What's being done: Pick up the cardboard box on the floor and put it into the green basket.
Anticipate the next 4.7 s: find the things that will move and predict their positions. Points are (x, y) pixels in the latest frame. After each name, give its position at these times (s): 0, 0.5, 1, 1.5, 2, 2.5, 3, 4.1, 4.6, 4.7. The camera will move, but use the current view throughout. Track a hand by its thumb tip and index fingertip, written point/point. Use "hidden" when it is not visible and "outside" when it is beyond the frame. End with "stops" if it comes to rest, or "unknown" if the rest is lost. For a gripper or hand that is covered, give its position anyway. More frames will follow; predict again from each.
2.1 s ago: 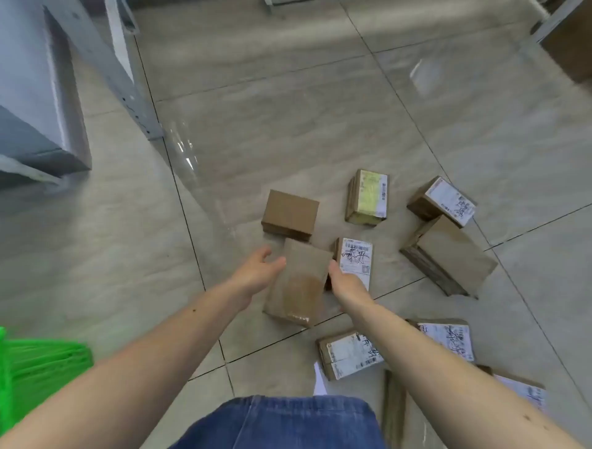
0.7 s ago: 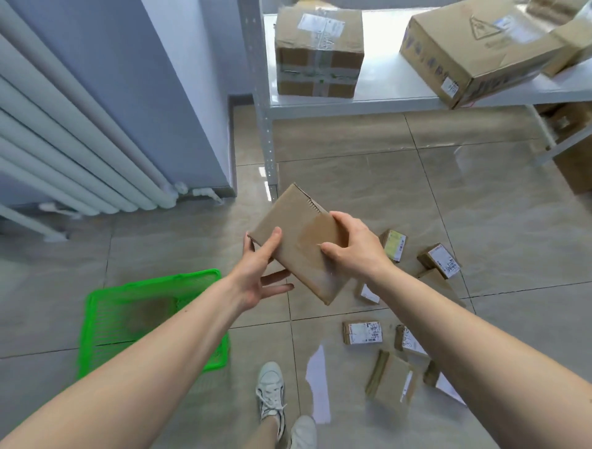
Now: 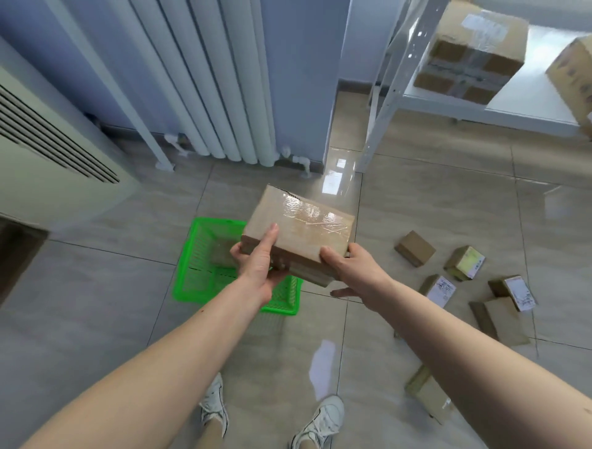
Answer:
glossy taped cardboard box: (298, 233) (251, 241) (264, 256) (269, 257) stops
cardboard box with white strip: (431, 393) (431, 393) (431, 393) (431, 393) (431, 393) (431, 393) (431, 393) (431, 393) (446, 391) (456, 393)
left hand: (280, 227)/(257, 237) (225, 244)/(219, 239) (245, 265)/(243, 259) (252, 261)/(247, 257) (247, 257)/(245, 264) (307, 274)/(303, 283) (477, 373)/(473, 385) (458, 377)/(449, 357) (460, 377)/(455, 361) (472, 381)/(465, 364)
right hand: (320, 247)/(327, 248) (263, 257)/(269, 255) (271, 267)/(280, 265) (282, 270)/(284, 270) (274, 275)/(287, 267) (350, 320)/(373, 314) (532, 445)/(544, 439) (458, 416)/(458, 424) (460, 412)/(454, 409) (472, 415)/(469, 414)

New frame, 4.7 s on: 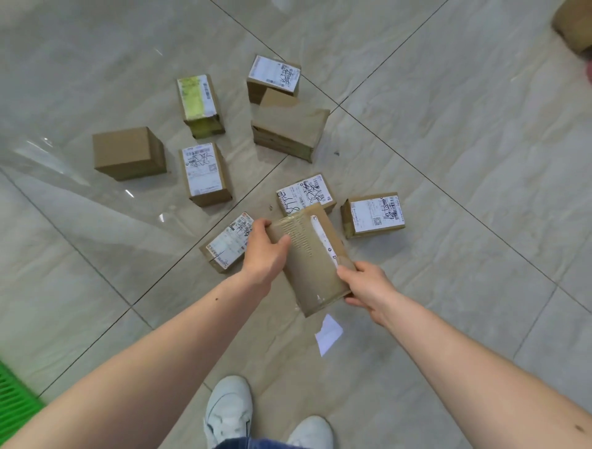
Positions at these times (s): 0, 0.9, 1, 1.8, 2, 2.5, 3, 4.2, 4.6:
cardboard box with white strip: (311, 259) hidden hidden hidden hidden outside outside hidden hidden

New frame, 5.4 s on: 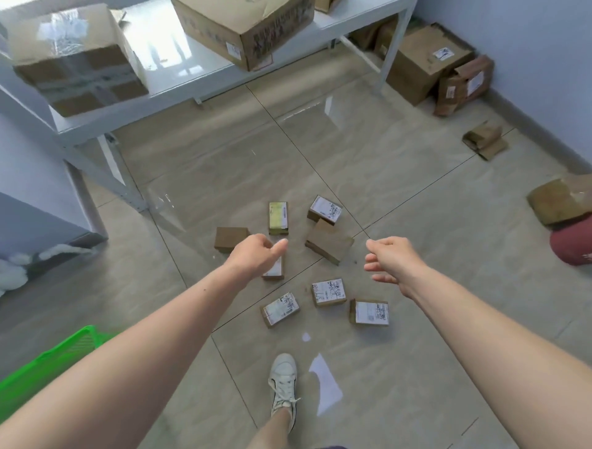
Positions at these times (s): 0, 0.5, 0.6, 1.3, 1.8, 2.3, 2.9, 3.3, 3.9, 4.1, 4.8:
flat taped cardboard box: (329, 242) (329, 242) (329, 242) (331, 242) (337, 206) (290, 173) (103, 324) outside outside (42, 431) (103, 409)
left hand: (286, 238)/(275, 255) (324, 222)/(310, 223) (324, 228)/(310, 224) (318, 235)/(311, 232) (321, 199)/(312, 202) (256, 168)/(244, 181) (23, 376)/(32, 371) outside outside outside/(14, 447) (89, 431)/(72, 424)
right hand: (369, 239)/(369, 249) (368, 225)/(380, 226) (361, 228)/(373, 229) (342, 241)/(352, 239) (347, 204)/(372, 188) (307, 169)/(344, 132) (112, 330)/(162, 278) outside outside/(10, 410) (55, 438)/(56, 392) (120, 402)/(119, 371)

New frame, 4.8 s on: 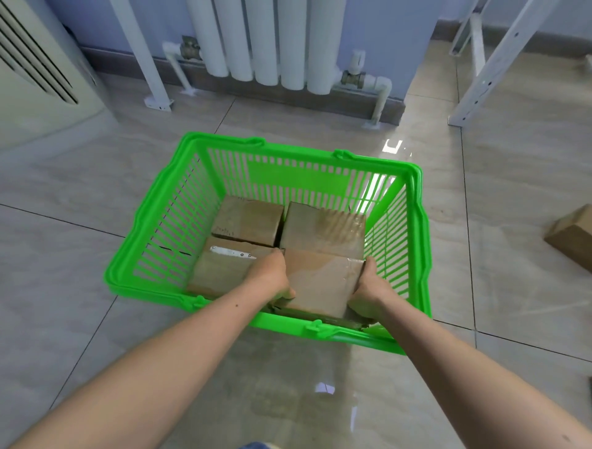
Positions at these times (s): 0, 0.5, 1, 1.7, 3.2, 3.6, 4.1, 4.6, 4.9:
small plain brown box: (572, 237) (572, 237) (572, 237) (572, 237) outside outside outside outside hidden
left hand: (293, 295)/(277, 267) (283, 300)/(286, 266) (339, 245)/(314, 207) unknown
right hand: (352, 300)/(369, 260) (357, 294)/(361, 267) (430, 243)/(446, 223) unknown

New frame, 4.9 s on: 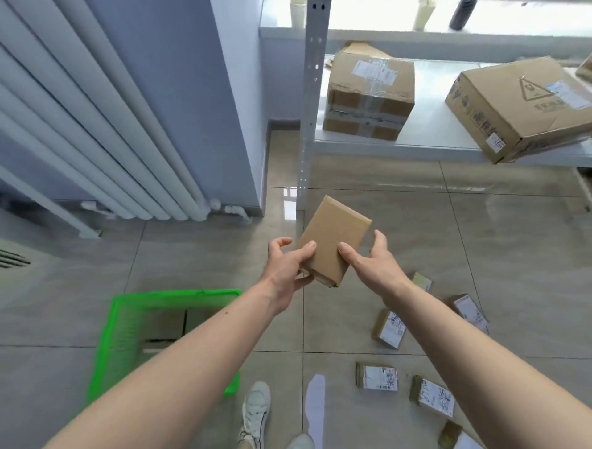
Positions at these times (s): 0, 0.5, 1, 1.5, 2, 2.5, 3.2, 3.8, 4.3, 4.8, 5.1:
small plain brown box: (333, 240) (139, 295) (110, 337) (141, 326) stops
left hand: (315, 244)/(296, 240) (111, 311)/(108, 306) (95, 356)/(99, 347) (134, 341)/(135, 341) (124, 346)/(124, 348) (69, 357)/(78, 343) outside (491, 366)/(467, 354) (474, 312)/(461, 309) (424, 296)/(413, 287) (416, 297)/(407, 288)
right hand: (340, 241)/(375, 226) (142, 297)/(164, 290) (108, 349)/(117, 341) (145, 333)/(147, 329) (146, 334)/(164, 325) (151, 369)/(176, 359) outside (573, 421)/(568, 412) (519, 329)/(520, 332) (440, 309)/(440, 311) (424, 303)/(422, 304)

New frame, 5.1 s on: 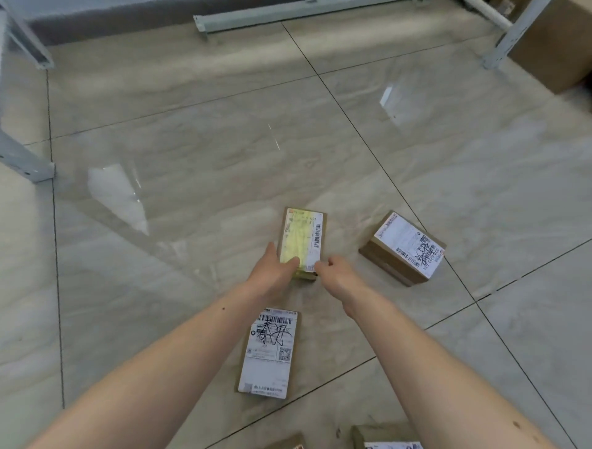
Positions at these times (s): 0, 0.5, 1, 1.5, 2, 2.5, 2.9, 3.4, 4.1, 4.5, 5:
small box with yellow label: (302, 242) (294, 228) hidden hidden hidden hidden hidden outside outside stops
left hand: (296, 258)/(280, 246) (274, 237)/(265, 255) unknown
right hand: (318, 263)/(318, 264) (311, 237)/(325, 248) unknown

